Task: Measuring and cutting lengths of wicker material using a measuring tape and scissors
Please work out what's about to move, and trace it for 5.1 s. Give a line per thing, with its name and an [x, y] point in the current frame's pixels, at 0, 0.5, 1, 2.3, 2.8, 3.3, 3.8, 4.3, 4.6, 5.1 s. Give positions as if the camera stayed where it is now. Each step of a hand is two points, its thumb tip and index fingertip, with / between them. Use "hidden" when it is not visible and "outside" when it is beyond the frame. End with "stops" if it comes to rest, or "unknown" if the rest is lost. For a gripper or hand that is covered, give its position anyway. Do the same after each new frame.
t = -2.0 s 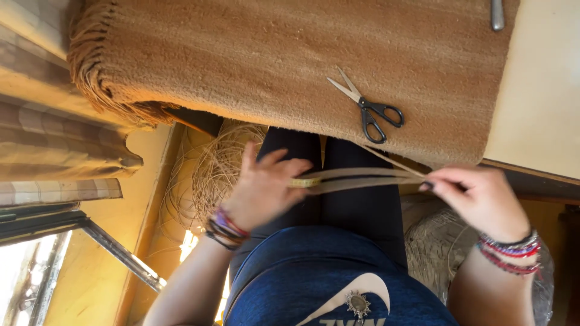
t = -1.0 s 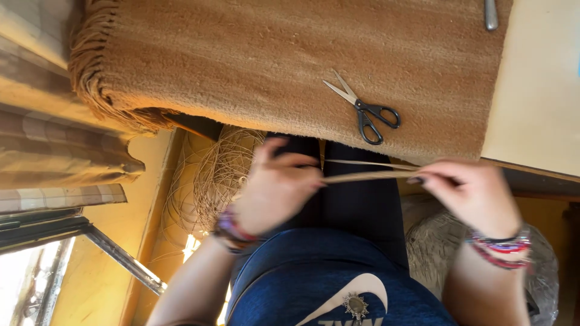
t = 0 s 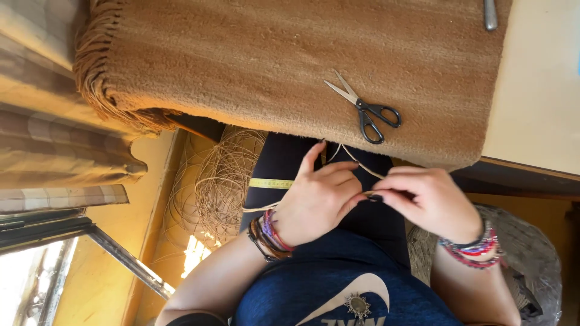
bunch of wicker strands: [368, 193] [347, 190] [353, 182] [340, 164] [335, 185] [345, 176] [356, 162] [360, 174] [361, 186] [356, 169]
left hand: [361, 197]/[353, 194] [297, 179]/[299, 172] [303, 182]/[298, 187] [309, 166]/[304, 173] [330, 180]/[319, 181] [282, 172]/[288, 151] [268, 162]/[274, 161] [301, 178]/[304, 179] [323, 189]/[321, 158] [282, 177]/[286, 168]
right hand: [380, 193]/[375, 193] [404, 198]/[397, 197] [406, 191]/[399, 188] [377, 173]/[368, 172] [351, 185]/[342, 181] [411, 185]/[402, 180] [449, 175]/[440, 172] [417, 182]/[407, 177] [404, 189]/[397, 183] [437, 185]/[429, 181]

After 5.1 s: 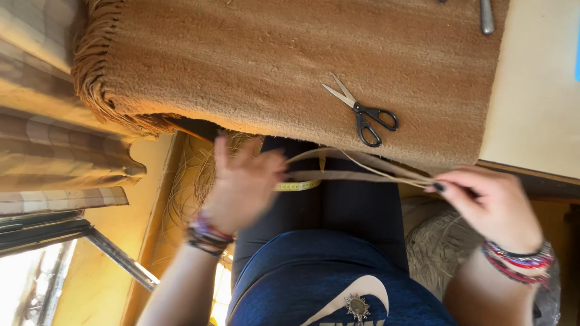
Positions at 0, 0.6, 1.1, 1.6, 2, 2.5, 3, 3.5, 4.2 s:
bunch of wicker strands: [358, 172] [354, 178] [353, 170] [354, 168] [366, 190] [353, 190] [343, 184] [351, 181] [307, 148]
left hand: [284, 179]/[287, 170] [283, 174]/[285, 161] [275, 172]/[272, 169] [272, 171]/[280, 172] [332, 189]/[334, 190] [350, 202]/[341, 195] [339, 201]/[341, 158] [330, 193]/[330, 187] [291, 158]/[295, 156]
right hand: [439, 189]/[431, 184] [435, 190]/[426, 185] [444, 186]/[435, 184] [434, 183]/[424, 180] [400, 191]/[389, 187] [360, 194]/[357, 193] [368, 186]/[365, 185] [376, 181]/[372, 182] [376, 137]/[377, 111]

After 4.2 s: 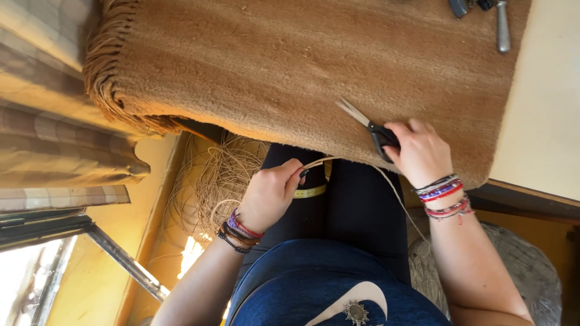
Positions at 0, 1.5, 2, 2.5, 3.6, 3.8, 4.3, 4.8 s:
black-handled scissors: [374, 129] [360, 200] [362, 189] [381, 128] stops
bunch of wicker strands: [317, 162] [339, 191] [332, 184] [333, 179] [327, 169] [312, 168] [308, 199] [358, 179]
left hand: [300, 172]/[305, 170] [331, 198]/[327, 217] [326, 194]/[324, 210] [329, 188]/[333, 203] [304, 143]/[314, 147] [231, 128]/[245, 128] [375, 227]/[375, 190] [286, 190]/[281, 184]
right hand: [387, 152]/[389, 126] [359, 228]/[352, 223] [361, 216]/[355, 206] [353, 174]/[351, 159] [353, 184]/[344, 199] [388, 194]/[384, 211] [376, 209]/[369, 204] [440, 204]/[438, 209]

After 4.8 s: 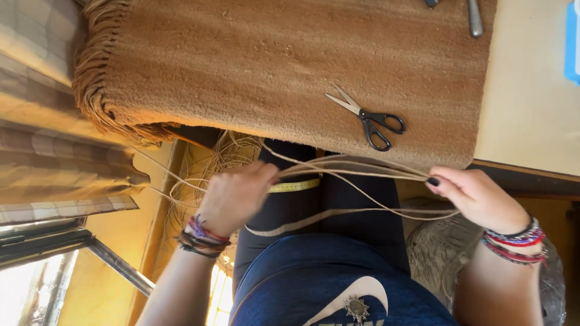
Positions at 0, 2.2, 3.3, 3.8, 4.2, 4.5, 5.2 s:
bunch of wicker strands: [349, 168] [363, 187] [353, 184] [356, 169] [370, 193] [356, 166] [356, 165]
left hand: [279, 183]/[274, 178] [364, 200]/[354, 196] [302, 183]/[312, 161] [267, 167]/[264, 170] [358, 193]/[354, 191] [267, 169]/[269, 165] [271, 167]/[273, 164]
right hand: [430, 187]/[430, 193] [377, 195]/[383, 197] [415, 192]/[411, 187] [448, 185]/[442, 183] [384, 196]/[390, 197] [451, 186]/[445, 186] [445, 189]/[437, 184]

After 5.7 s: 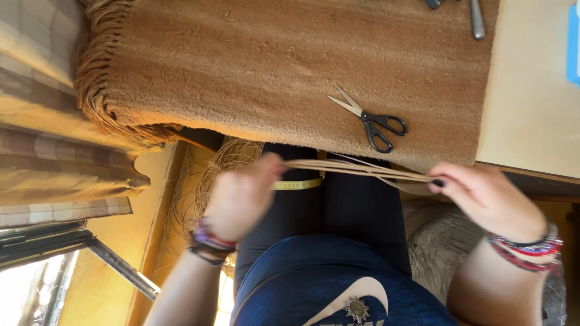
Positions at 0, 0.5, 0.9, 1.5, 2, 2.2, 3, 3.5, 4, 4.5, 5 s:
black-handled scissors: [368, 118] [368, 118] [368, 118] [368, 118] [368, 118] [368, 118] [368, 118] [370, 117] [368, 185] [359, 172] [373, 142]
bunch of wicker strands: [357, 168] [366, 186] [360, 184] [354, 168] [353, 173] [353, 184] [351, 190] [326, 159] [305, 146] [336, 165] [321, 156]
left hand: [278, 173]/[281, 174] [353, 191]/[345, 182] [314, 192]/[319, 161] [297, 180]/[291, 170] [283, 175]/[280, 176] [351, 202]/[350, 158] [334, 193]/[340, 165] [320, 167]/[321, 172] [301, 155]/[307, 163] [330, 173]/[328, 185] [324, 164]/[323, 185]
right hand: [435, 186]/[427, 181] [387, 188]/[385, 185] [416, 188]/[410, 182] [423, 180]/[415, 175] [427, 180]/[421, 181] [368, 189]/[367, 183] [382, 193]/[375, 186] [384, 141]/[385, 115] [382, 218]/[368, 193] [354, 199]/[349, 189] [367, 170]/[377, 145]

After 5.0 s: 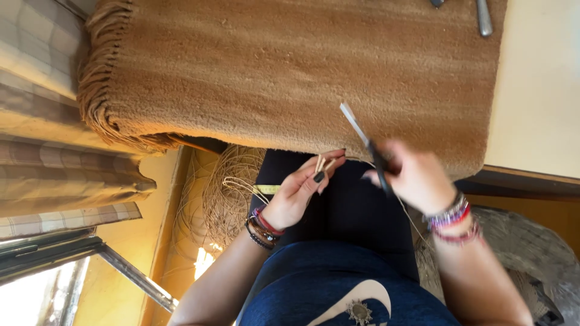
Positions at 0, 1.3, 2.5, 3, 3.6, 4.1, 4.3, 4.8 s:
black-handled scissors: [372, 149] [374, 115] stops
bunch of wicker strands: [319, 167] [328, 163] [366, 187] [364, 198] [357, 183] [367, 171] [362, 161] [367, 174]
left hand: [322, 175]/[322, 195] [318, 138]/[332, 150] [306, 193]/[306, 188] [380, 222]/[374, 174] [289, 192]/[285, 185] [272, 175]/[274, 175] [274, 178]/[270, 183] [282, 176]/[287, 176]
right hand: [368, 176]/[378, 150] [341, 183]/[338, 195] [430, 199]/[420, 184] [380, 201]/[380, 199] [443, 197]/[435, 186] [464, 192]/[455, 177] [462, 191]/[453, 177] [462, 200]/[452, 190]

